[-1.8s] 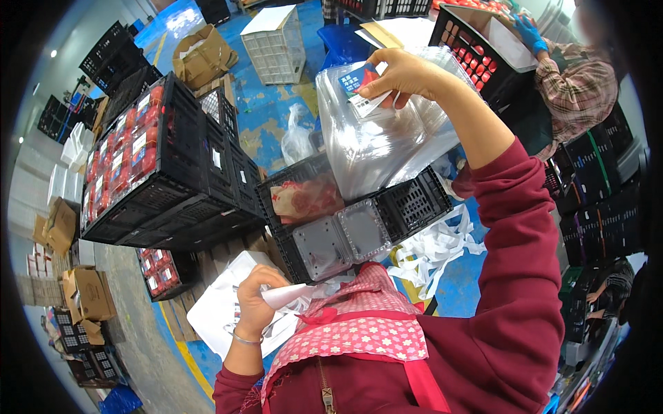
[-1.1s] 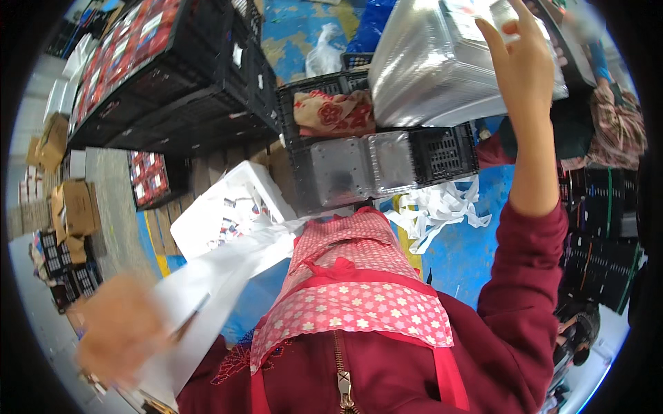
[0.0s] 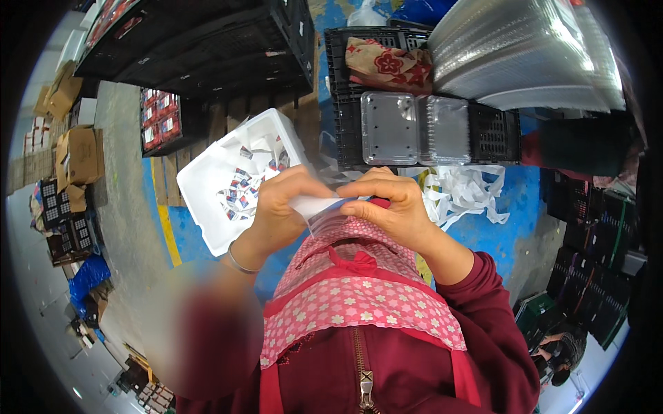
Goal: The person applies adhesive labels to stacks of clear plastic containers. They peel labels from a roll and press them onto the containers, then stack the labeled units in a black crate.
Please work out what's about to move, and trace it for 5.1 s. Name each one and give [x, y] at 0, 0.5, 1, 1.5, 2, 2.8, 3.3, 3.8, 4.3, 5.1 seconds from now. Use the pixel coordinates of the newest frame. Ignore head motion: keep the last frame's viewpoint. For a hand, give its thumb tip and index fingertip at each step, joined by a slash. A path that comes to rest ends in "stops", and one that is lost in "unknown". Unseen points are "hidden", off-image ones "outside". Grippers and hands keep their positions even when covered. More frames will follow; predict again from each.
white label backing strip: [315, 208] [314, 208] [309, 247] [327, 223] [411, 155] [329, 180] [323, 208] [350, 189] [331, 200] [344, 209]
blue, red and white label: [334, 214] [405, 132] [393, 124] [395, 123] [584, 28] hidden hidden hidden hidden hidden
blue, red and white label: hidden hidden hidden hidden hidden [416, 101] [392, 115] [399, 116] [407, 118] [491, 120]
clear plastic clamshell container: [416, 128] [416, 128] [416, 131] [422, 131] [578, 41] [583, 40] stops
clear plastic clamshell container: hidden hidden hidden hidden [413, 131] [413, 131] [413, 131] [396, 127] [406, 129] [431, 118]
left hand: [336, 212]/[328, 196] [327, 207]/[316, 201] [324, 258]/[305, 252] [343, 208]/[329, 205] [437, 160]/[427, 125] [307, 185]/[305, 179] [316, 210]/[313, 195] [344, 183]/[346, 173] [354, 199]/[342, 185] [397, 191]/[397, 172]
right hand: [345, 217]/[342, 199] [402, 126]/[415, 110] [391, 125]/[415, 93] [444, 140]/[460, 119] unknown

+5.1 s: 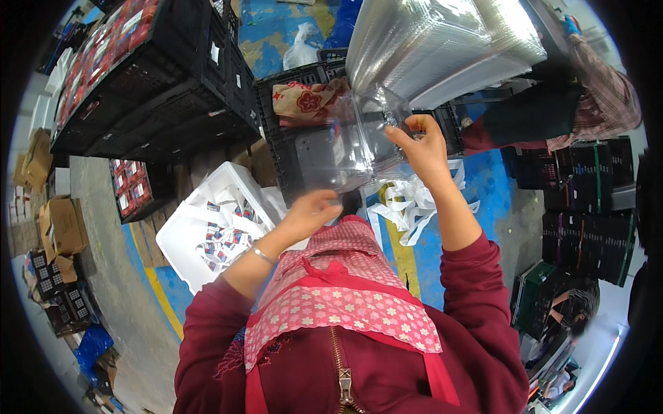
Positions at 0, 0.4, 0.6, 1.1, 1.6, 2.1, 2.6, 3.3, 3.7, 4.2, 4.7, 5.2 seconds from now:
white label backing strip: [294, 240] hidden hidden hidden hidden hidden hidden hidden hidden hidden [336, 200] [338, 194]
blue, red and white label: [340, 143] [256, 104] [217, 90] [192, 161] [222, 121] [226, 111] [224, 106] [223, 104] [225, 103] [171, 109] outside outside
clear plastic clamshell container: [357, 140] [308, 119] [282, 118] [269, 145] [287, 128] [286, 122] [285, 116] [286, 115] [287, 114] [258, 85] [464, 9] outside
clear plastic clamshell container: hidden hidden hidden hidden hidden hidden hidden hidden hidden [272, 112] [273, 61] [381, 28]
left hand: [336, 214]/[335, 197] [349, 193]/[344, 179] [331, 188]/[332, 177] [316, 195]/[320, 181] [319, 181]/[322, 169] [319, 176]/[319, 162] [312, 173]/[308, 158] [314, 173]/[308, 155] [315, 173]/[310, 157] [300, 159]/[299, 157] [325, 152]/[312, 145] [436, 144]/[437, 123]
right hand: [389, 131]/[407, 123] [368, 103]/[376, 113] [342, 99]/[348, 109] [310, 105]/[329, 111] [331, 96]/[352, 99] [332, 91]/[356, 93] [326, 85]/[350, 92] [327, 81]/[349, 90] [329, 82]/[349, 89] [336, 65]/[369, 25] [485, 11]/outside [502, 56]/[477, 14]

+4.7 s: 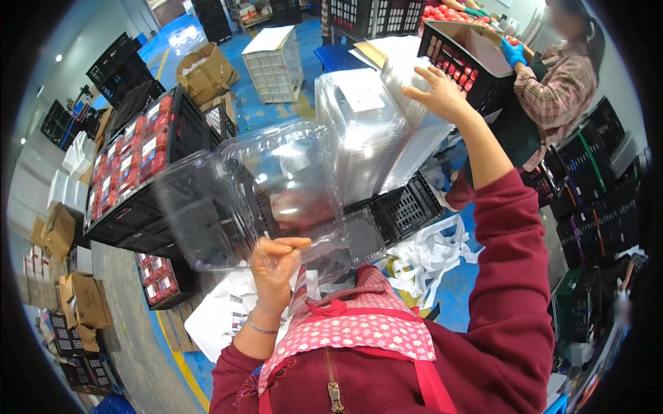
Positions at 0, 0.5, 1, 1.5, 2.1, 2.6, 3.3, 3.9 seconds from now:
white label backing strip: [309, 284] [307, 280] [306, 275] [267, 270] [230, 291] [263, 281] [275, 276] [264, 291]
blue, red and white label: hidden hidden hidden hidden [252, 285] [265, 276] [360, 94] [342, 103]
clear plastic clamshell container: [254, 199] [303, 174] [385, 102] [380, 100] stops
left hand: [297, 254]/[286, 251] [349, 240]/[340, 230] [314, 240]/[315, 234] [260, 247]/[258, 227] [227, 298]/[229, 264] [277, 270]/[257, 262] [285, 270]/[274, 265] [276, 289]/[266, 277]
right hand: [405, 92]/[420, 66] [373, 167]/[379, 118] [443, 79]/[445, 65] [323, 245]/[309, 180] [262, 286]/[250, 250] [284, 263]/[279, 251] [349, 97]/[361, 78] [283, 298]/[273, 268]

